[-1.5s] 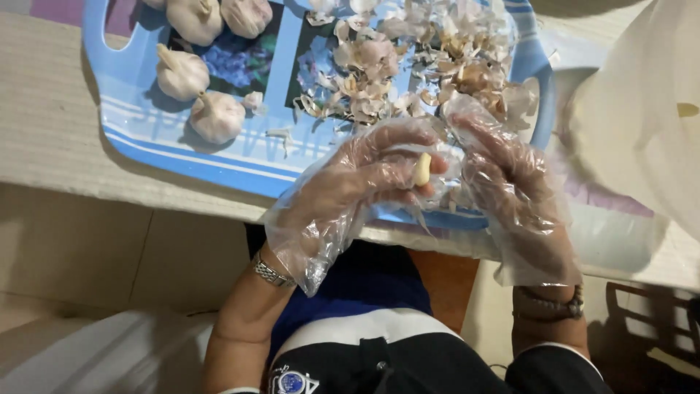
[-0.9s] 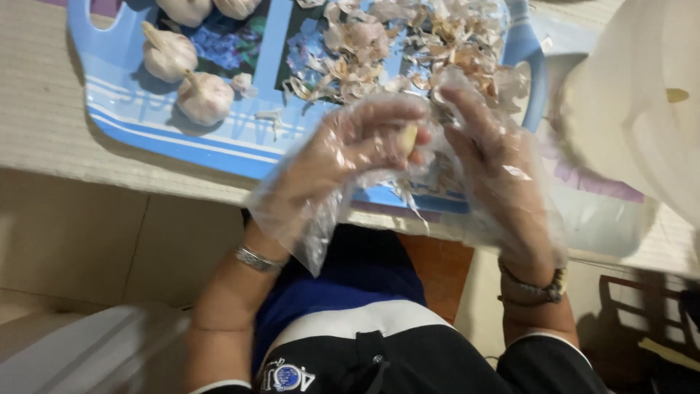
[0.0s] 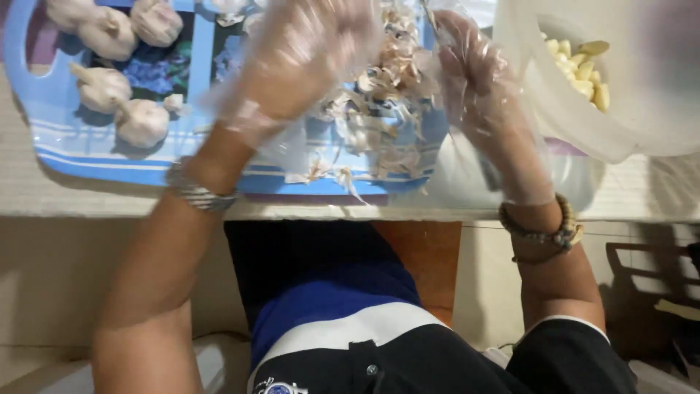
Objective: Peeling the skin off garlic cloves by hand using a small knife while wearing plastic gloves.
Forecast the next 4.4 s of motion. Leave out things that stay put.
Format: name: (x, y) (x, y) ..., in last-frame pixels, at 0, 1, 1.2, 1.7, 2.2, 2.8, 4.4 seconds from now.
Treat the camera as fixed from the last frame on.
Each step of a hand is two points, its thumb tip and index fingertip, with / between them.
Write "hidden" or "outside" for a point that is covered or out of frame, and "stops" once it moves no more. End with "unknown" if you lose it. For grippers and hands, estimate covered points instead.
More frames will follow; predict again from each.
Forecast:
small knife with dark green handle: (434, 26) (397, 21) (393, 24) (391, 23) (399, 21) (412, 15) (421, 14)
pile of papery garlic skins: (377, 77) (338, 71) (346, 71) (359, 69) (316, 66) (363, 60) (325, 53)
left hand: (377, 56)/(366, 37) (239, 27)/outside (315, 59)/(310, 39) (299, 39)/(309, 36) (358, 135)/(366, 108) (336, 71)/(332, 41) (405, 81)/(419, 70)
right hand: (446, 49)/(434, 18) (409, 53)/(400, 22) (410, 57)/(403, 26) (409, 58)/(401, 32) (413, 54)/(399, 28) (422, 37)/(408, 14) (427, 35)/(416, 8)

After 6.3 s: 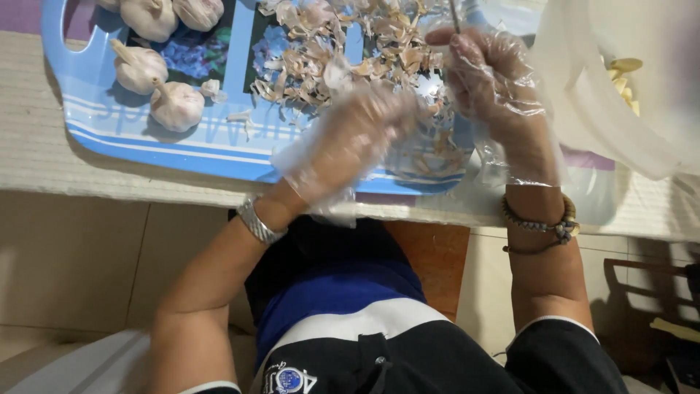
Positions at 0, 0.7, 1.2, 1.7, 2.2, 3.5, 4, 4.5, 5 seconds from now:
small knife with dark green handle: (456, 20) (407, 46) (392, 80) (400, 117) (423, 104) (384, 95) (420, 73) (404, 103) (390, 124)
small garlic clove: hidden (394, 47) (377, 84) (380, 104) (394, 119) (379, 108) (379, 96) (376, 106) (377, 113)
left hand: (407, 114)/(411, 123) (314, 36)/(369, 40) (349, 94)/(374, 78) (371, 118)/(383, 93) (392, 132)/(388, 104) (383, 120)/(380, 115) (358, 125)/(363, 98) (365, 107)/(381, 99) (368, 113)/(384, 104)
right hand: (454, 49)/(423, 45) (428, 87)/(403, 32) (420, 110)/(389, 58) (412, 148)/(390, 105) (395, 138)/(393, 128) (417, 127)/(380, 105) (423, 90)/(407, 91) (424, 135)/(400, 88) (400, 145)/(394, 101)

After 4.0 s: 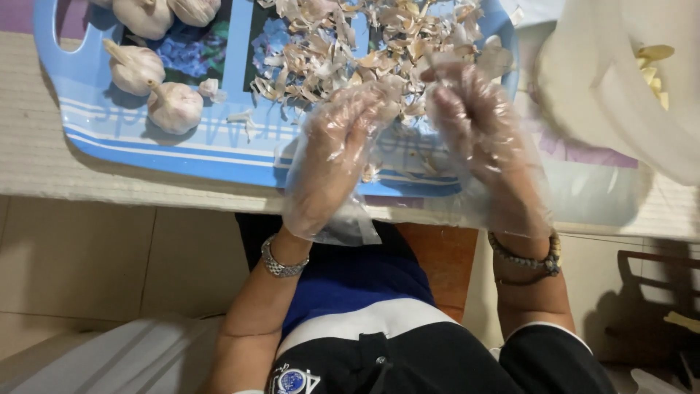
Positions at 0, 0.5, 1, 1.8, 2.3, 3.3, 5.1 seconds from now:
small knife with dark green handle: (433, 74) (416, 109) (400, 129) (398, 126) (403, 128) (404, 140) (400, 142)
small garlic clove: (388, 96) (385, 110) (386, 118) (388, 122) (393, 125) (387, 128) (383, 133)
left hand: (366, 126)/(371, 99) (374, 112)/(391, 102) (377, 119)/(394, 107) (381, 125)/(383, 123) (387, 125)/(388, 123) (369, 125)/(381, 112) (377, 123)/(384, 139)
right hand: (437, 94)/(419, 93) (438, 145)/(412, 91) (411, 152)/(405, 104) (423, 148)/(403, 120) (426, 160)/(398, 129) (423, 182)/(400, 141) (429, 157)/(402, 137)

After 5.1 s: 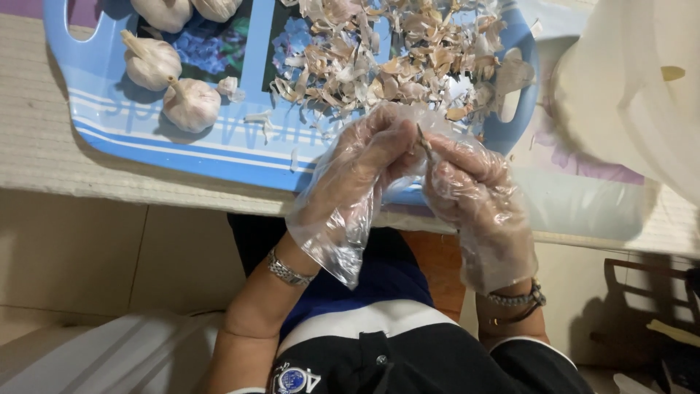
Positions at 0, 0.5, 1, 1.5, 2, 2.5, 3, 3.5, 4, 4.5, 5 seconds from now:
small knife with dark green handle: (425, 147) (436, 143) (459, 121) (440, 139) (439, 132) (446, 140) (444, 141) (454, 137) (447, 145) (448, 144) (437, 143)
small garlic clove: (417, 138) (423, 138) (430, 124) (431, 125) (433, 128) (437, 138) (433, 139) (429, 138) (432, 135) (434, 137) (429, 139)
left hand: (412, 127)/(416, 143) (418, 144)/(427, 132) (414, 131)/(424, 107) (417, 128)/(421, 120) (425, 132)/(420, 127) (431, 140)/(432, 123) (429, 150)/(430, 127) (422, 141)/(423, 129) (424, 144)/(414, 132) (422, 147)/(407, 135) (422, 144)/(425, 129)
right hand: (455, 163)/(429, 142) (474, 151)/(456, 120) (473, 151)/(461, 105) (451, 165)/(446, 114) (449, 162)/(442, 126) (464, 181)/(449, 141) (463, 168)/(455, 144) (473, 154)/(452, 122) (455, 172)/(445, 130) (453, 173)/(452, 140) (451, 178)/(443, 141)

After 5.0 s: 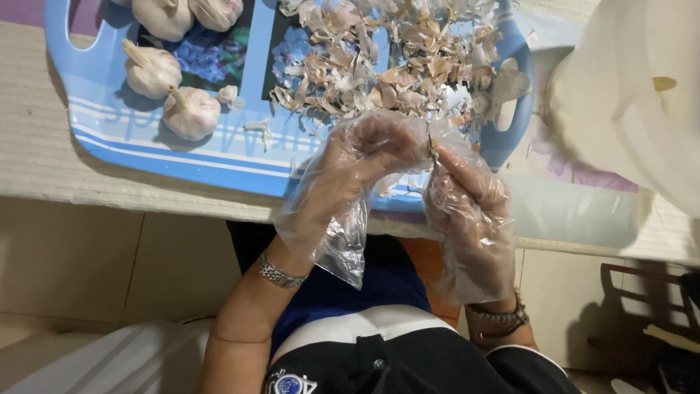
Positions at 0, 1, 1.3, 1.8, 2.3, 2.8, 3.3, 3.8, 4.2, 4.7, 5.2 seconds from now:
small knife with dark green handle: (432, 153) (449, 141) (459, 137) (432, 147) (432, 143) (436, 143) (437, 142) (436, 137) (444, 141) (444, 143) (429, 156)
small garlic clove: (423, 151) (413, 159) (415, 154) (418, 148) (421, 136) (423, 136) (426, 130) (423, 133) (435, 137) (430, 137) (419, 140)
left hand: (416, 156)/(420, 140) (404, 167)/(420, 147) (408, 160)/(413, 142) (412, 158)/(409, 139) (416, 152)/(409, 139) (391, 150)/(407, 132) (412, 135)/(410, 132) (423, 153)/(432, 130) (423, 146)/(432, 122) (422, 151)/(422, 145) (411, 135)/(421, 109)
right hand: (445, 189)/(438, 152) (474, 200)/(449, 136) (471, 177)/(460, 121) (451, 179)/(433, 138) (460, 194)/(423, 133) (449, 163)/(420, 134) (452, 162)/(426, 132) (451, 173)/(429, 129) (465, 189)/(444, 137) (458, 189)/(438, 134) (440, 185)/(436, 152)

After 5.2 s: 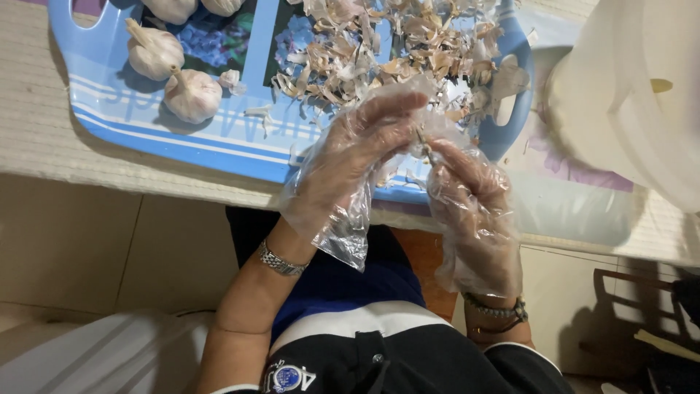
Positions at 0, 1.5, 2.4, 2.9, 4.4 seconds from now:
small knife with dark green handle: (428, 150) (459, 131) (429, 154) (432, 150) (461, 154)
left hand: (411, 128)/(421, 103) (405, 131)/(421, 122) (406, 134)/(411, 126) (412, 134)/(421, 135) (413, 147)/(421, 135)
right hand: (438, 178)/(435, 146) (474, 185)/(446, 117) (443, 173)/(429, 139) (452, 170)/(428, 139) (468, 181)/(466, 138)

